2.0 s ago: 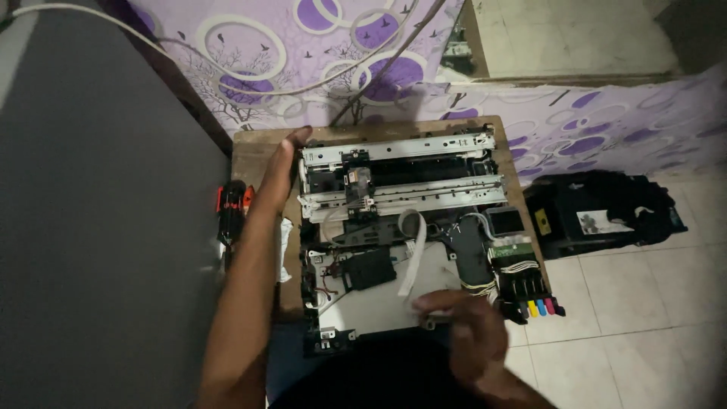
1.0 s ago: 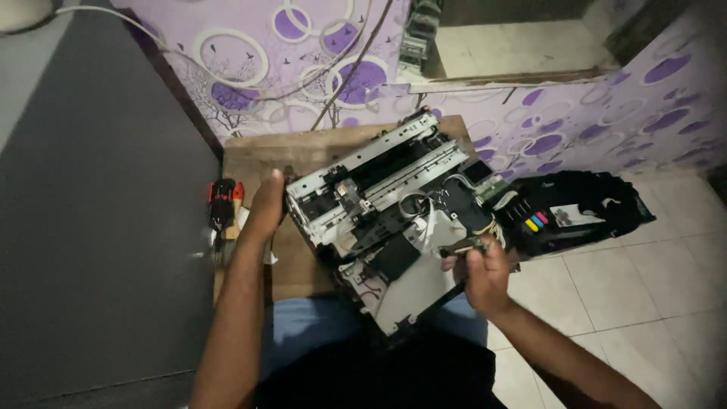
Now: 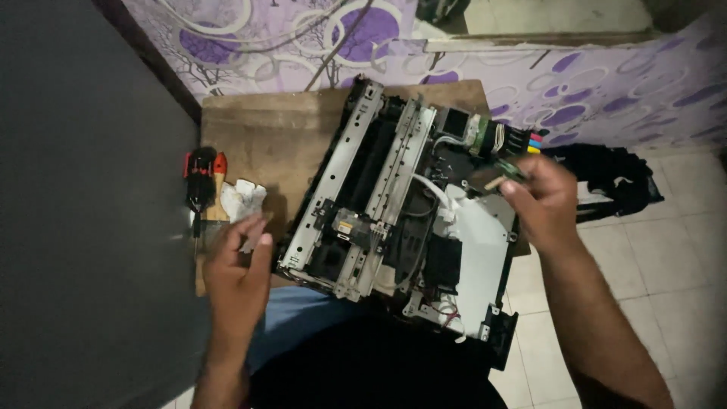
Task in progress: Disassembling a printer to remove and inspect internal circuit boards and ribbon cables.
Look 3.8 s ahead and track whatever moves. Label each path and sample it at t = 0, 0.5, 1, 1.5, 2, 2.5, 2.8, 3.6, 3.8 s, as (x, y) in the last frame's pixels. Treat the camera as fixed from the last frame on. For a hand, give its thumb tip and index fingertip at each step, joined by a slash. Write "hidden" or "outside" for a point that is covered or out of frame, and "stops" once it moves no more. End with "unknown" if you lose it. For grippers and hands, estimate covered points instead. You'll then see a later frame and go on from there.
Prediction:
small green circuit board: (495, 178) (382, 197) (375, 196) (380, 202) (372, 213) (358, 224) (357, 228) (356, 231) (359, 237)
white flat ribbon cable: (441, 195) (413, 238) (410, 254) (417, 263) (416, 276) hidden hidden hidden hidden
left hand: (264, 232)/(263, 212) (376, 206)/(362, 172) (372, 202)/(366, 204) (363, 224)/(352, 193) (355, 252)/(351, 235) (357, 266)/(352, 245) (356, 265)/(352, 245) (358, 256)/(352, 239) (356, 257)/(355, 228)
right hand: (500, 186)/(505, 179) (398, 201)/(379, 162) (393, 233)/(386, 182) (399, 226)/(394, 186) (384, 233)/(381, 200) (374, 243)/(365, 217) (372, 246)/(363, 223) (379, 251)/(369, 229) (379, 256)/(370, 230)

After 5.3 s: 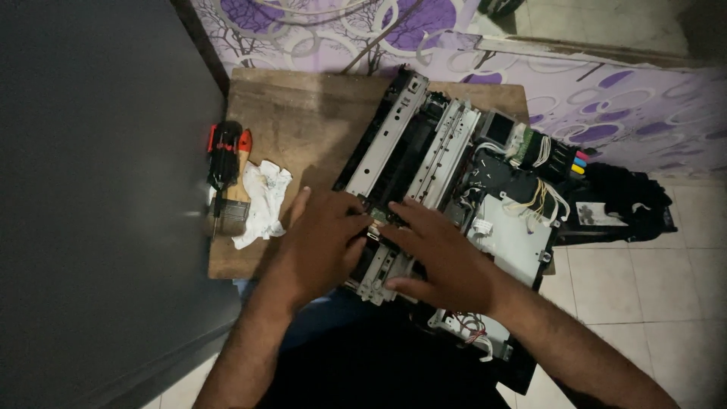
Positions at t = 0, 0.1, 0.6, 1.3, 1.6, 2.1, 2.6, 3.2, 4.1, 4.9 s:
left hand: (366, 240)/(368, 221) (366, 242)/(367, 223) (368, 235)/(365, 218) (364, 243)/(368, 226) (377, 232)/(372, 222) (386, 244)/(370, 223) (384, 245)/(370, 225) (378, 242)/(366, 229) (377, 237)/(365, 227) (375, 233)/(366, 226)
right hand: (386, 289)/(379, 225) (385, 287)/(378, 223) (383, 290)/(377, 226) (381, 288)/(379, 228) (384, 289)/(379, 227) (384, 277)/(382, 215) (391, 283)/(376, 222) (390, 282)/(375, 222) (391, 274)/(380, 222) (397, 270)/(392, 221)

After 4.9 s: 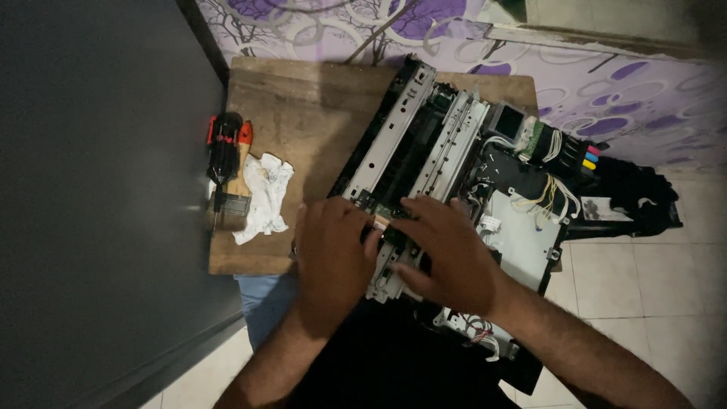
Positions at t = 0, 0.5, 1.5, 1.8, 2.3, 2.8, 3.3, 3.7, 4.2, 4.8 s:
open printer chassis: (441, 223) (441, 223) (441, 223) (441, 223) (441, 223) (426, 220) (426, 218) (427, 225) (434, 216) (429, 219)
small green circuit board: (382, 219) (385, 223) hidden hidden (380, 162) stops
left hand: (376, 230)/(367, 223) (381, 229)/(372, 217) (372, 218)/(374, 212) (374, 213)/(377, 207) (281, 302)/(260, 256) (330, 297)/(322, 268) (322, 269)/(320, 237) (298, 228)/(310, 234) (319, 189)/(320, 193) (350, 220)/(329, 181)
right hand: (398, 267)/(393, 218) (391, 271)/(388, 228) (384, 229)/(395, 229) (378, 222)/(390, 227) (561, 240)/(591, 199) (546, 261)/(528, 237) (548, 289)/(521, 293) (520, 309)/(510, 315) (542, 308)/(527, 315) (520, 383)/(502, 362)

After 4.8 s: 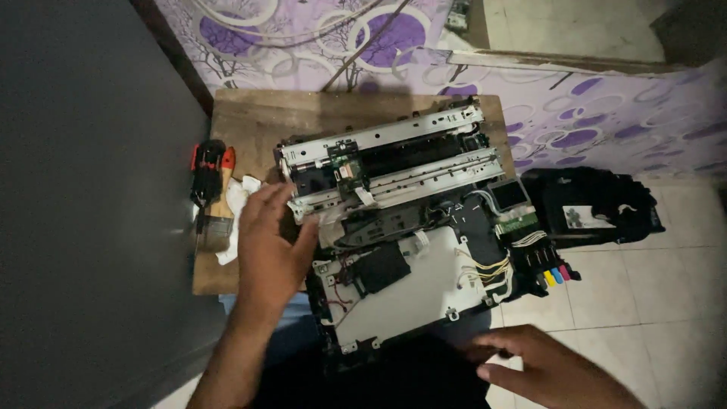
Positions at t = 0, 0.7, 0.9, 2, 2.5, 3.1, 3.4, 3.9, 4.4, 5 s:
white flat ribbon cable: (365, 195) (355, 201) (343, 197) (310, 190) (310, 189) (309, 190) (311, 191) (317, 189) (319, 188) (328, 190)
left hand: (315, 223)/(295, 188) (355, 216)/(357, 217) (353, 218)/(351, 225) (357, 218)/(355, 218) (360, 216)/(352, 219) (362, 216)/(354, 216) (362, 216)/(353, 221) (359, 214)/(353, 215) (364, 206)/(354, 219) (370, 224)/(360, 216)
right hand: (487, 376)/(472, 358) (379, 212)/(377, 192) (380, 213)/(377, 201) (378, 216)/(376, 217) (375, 216)/(376, 219) (370, 206)/(370, 204) (368, 206)/(369, 201) (375, 203)/(381, 205) (377, 205)/(382, 207) (384, 219)/(381, 204)

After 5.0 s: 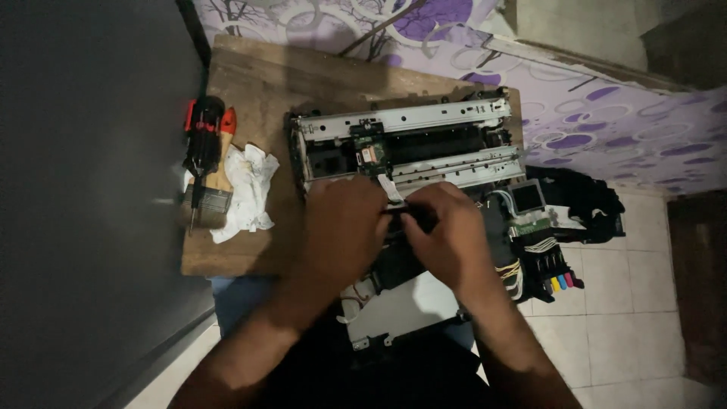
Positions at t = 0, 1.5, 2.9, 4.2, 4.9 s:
left hand: (391, 219)/(381, 209) (383, 200)/(388, 195) (395, 201)/(389, 198) (387, 219)/(384, 220) (385, 216)/(381, 218)
right hand: (408, 217)/(408, 200) (403, 208)/(403, 197) (404, 208)/(406, 206) (407, 210)/(411, 215) (398, 215)/(402, 214)

